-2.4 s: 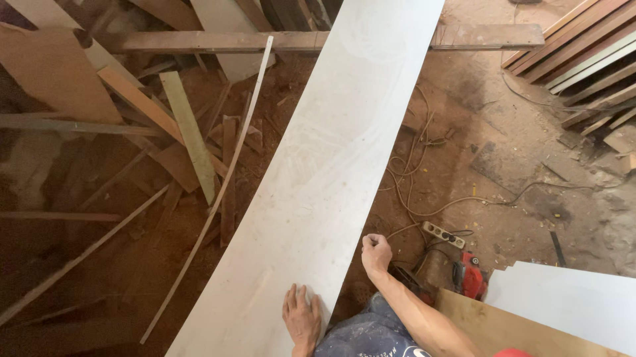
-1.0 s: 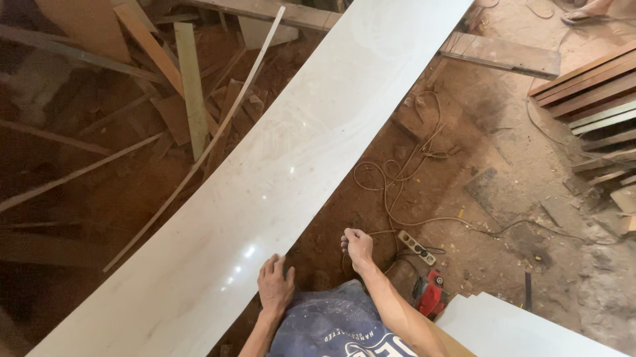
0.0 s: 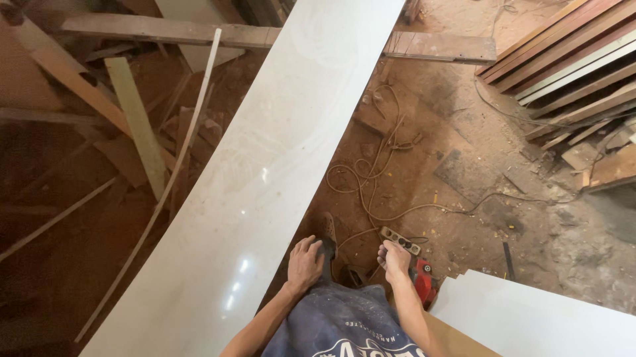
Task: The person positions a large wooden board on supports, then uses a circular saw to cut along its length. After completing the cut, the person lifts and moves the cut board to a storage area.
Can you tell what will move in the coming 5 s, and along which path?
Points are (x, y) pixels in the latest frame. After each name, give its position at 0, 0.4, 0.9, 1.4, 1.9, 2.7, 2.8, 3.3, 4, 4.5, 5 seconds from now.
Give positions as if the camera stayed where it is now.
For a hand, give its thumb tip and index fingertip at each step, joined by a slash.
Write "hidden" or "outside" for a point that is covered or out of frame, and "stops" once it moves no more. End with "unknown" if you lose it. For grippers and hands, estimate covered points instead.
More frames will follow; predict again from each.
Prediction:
left hand: (321, 255)/(319, 240) (342, 200)/(342, 192) (360, 152)/(361, 146) (340, 148)/(340, 143) (334, 123)/(330, 120) (362, 86)/(343, 81) (362, 88)/(343, 88) (345, 114)/(332, 125) (345, 105)/(332, 113) (349, 109)/(337, 117) (345, 114)/(333, 120)
right hand: (386, 239)/(384, 239) (379, 211)/(378, 213) (373, 161)/(370, 162) (369, 150)/(367, 152) (340, 104)/(339, 109) (351, 38)/(347, 42) (350, 42)/(345, 46) (334, 86)/(328, 89) (337, 84)/(330, 85) (339, 86)/(333, 87) (334, 96)/(329, 97)

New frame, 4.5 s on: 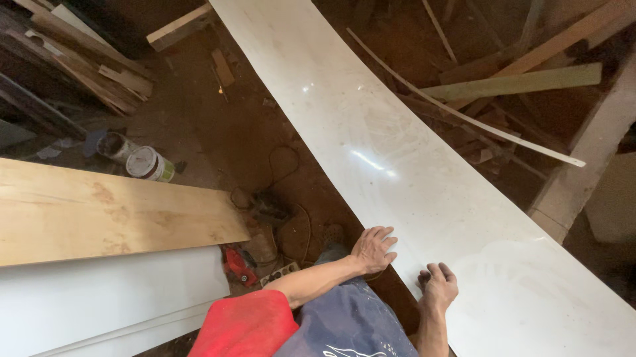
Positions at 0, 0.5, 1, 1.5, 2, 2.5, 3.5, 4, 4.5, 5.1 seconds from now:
left hand: (394, 255)/(394, 239) (391, 248)/(393, 234) (383, 197)/(387, 186) (379, 190)/(382, 181) (349, 192)/(347, 183) (311, 192)/(307, 186) (240, 155)/(237, 154) (221, 67)/(221, 67) (233, 18)/(233, 11) outside
right hand: (431, 265)/(438, 264) (422, 252)/(427, 251) (404, 216)/(409, 218) (402, 209)/(405, 213) (383, 196)/(385, 197) (343, 185)/(346, 185) (240, 95)/(243, 97) (243, 24)/(246, 28) (258, 26)/(263, 31) (227, 3)/outside

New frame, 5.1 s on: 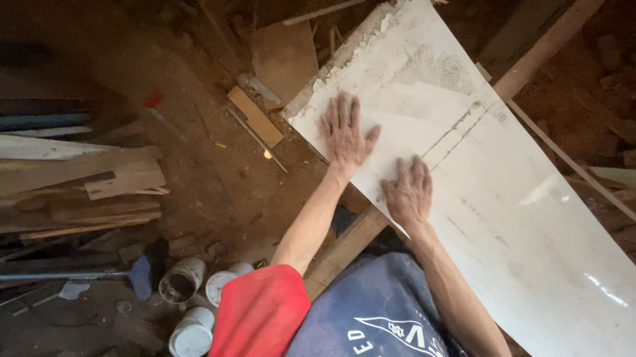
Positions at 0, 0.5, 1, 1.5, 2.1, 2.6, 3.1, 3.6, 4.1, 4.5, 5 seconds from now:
long white laminated board: (542, 253) (542, 253) (542, 253) (542, 253) (542, 253) (542, 253) (529, 266) (507, 265) (528, 263) (539, 261) (577, 256)
left hand: (380, 130)/(356, 99) (383, 137)/(364, 104) (404, 192)/(405, 157) (420, 234)/(433, 203) (447, 255)/(459, 227) (482, 319)/(505, 304) (500, 253)/(516, 230) (526, 209)/(539, 182) (568, 189)/(562, 164) (624, 198)/(622, 177) outside
right hand: (387, 184)/(404, 163) (381, 179)/(398, 156) (416, 204)/(438, 188) (474, 262)/(494, 268) (516, 306)/(531, 315) (524, 345)/(515, 343) (519, 326)/(506, 323) (503, 317)/(498, 315) (500, 313)/(493, 307) (511, 306)/(493, 292) (526, 297)/(498, 291)

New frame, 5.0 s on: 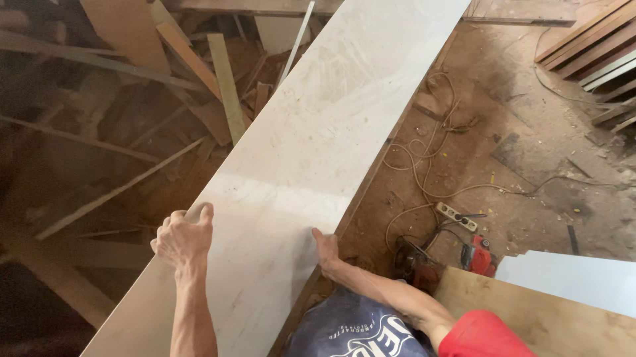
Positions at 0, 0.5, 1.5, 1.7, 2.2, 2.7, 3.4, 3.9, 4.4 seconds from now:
long white laminated board: (288, 178) (289, 167) (306, 159) (304, 156) (297, 153) (302, 158) (319, 186) (324, 190) (349, 152)
left hand: (207, 208)/(184, 216) (211, 211)/(191, 233) (215, 224)/(194, 240) (212, 221)/(193, 239) (227, 196)/(204, 202) (224, 168)/(209, 195) (227, 201)/(219, 212) (244, 218)/(227, 215) (329, 247)/(321, 236)
right hand: (315, 229)/(328, 235) (314, 212)/(309, 208) (312, 206)/(318, 198) (312, 205)/(318, 198) (310, 208)/(317, 205) (328, 189)/(330, 188) (362, 213)/(364, 218) (358, 225)/(355, 233) (409, 235)/(405, 245)

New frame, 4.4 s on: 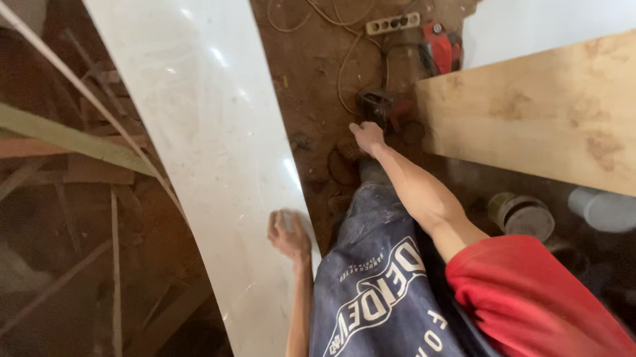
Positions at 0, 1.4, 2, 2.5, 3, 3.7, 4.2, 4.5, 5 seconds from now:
left hand: (294, 215)/(280, 212) (347, 241)/(348, 240) (346, 220)/(342, 225) (357, 224)/(355, 228) (342, 131)/(339, 138) (303, 32)/(294, 57) outside outside outside
right hand: (352, 127)/(357, 135) (400, 219)/(400, 212) (427, 213)/(425, 214) (462, 226)/(464, 223) (436, 163)/(439, 164) outside outside outside outside

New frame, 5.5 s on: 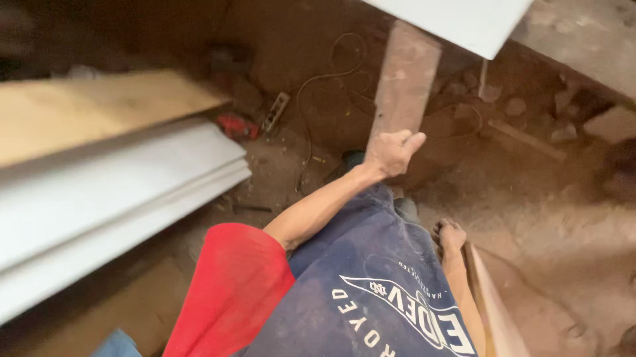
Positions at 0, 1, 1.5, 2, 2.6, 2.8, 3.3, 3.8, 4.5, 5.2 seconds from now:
left hand: (417, 140)/(404, 153) (258, 188)/(267, 195) (262, 184)/(268, 193) (216, 66)/(229, 79) (114, 14)/(132, 31) (77, 3)/(97, 19) (95, 24)/(116, 33) outside outside outside
right hand: (441, 217)/(439, 217) (302, 151)/(313, 149) (276, 59)/(285, 65) outside outside outside outside outside outside outside

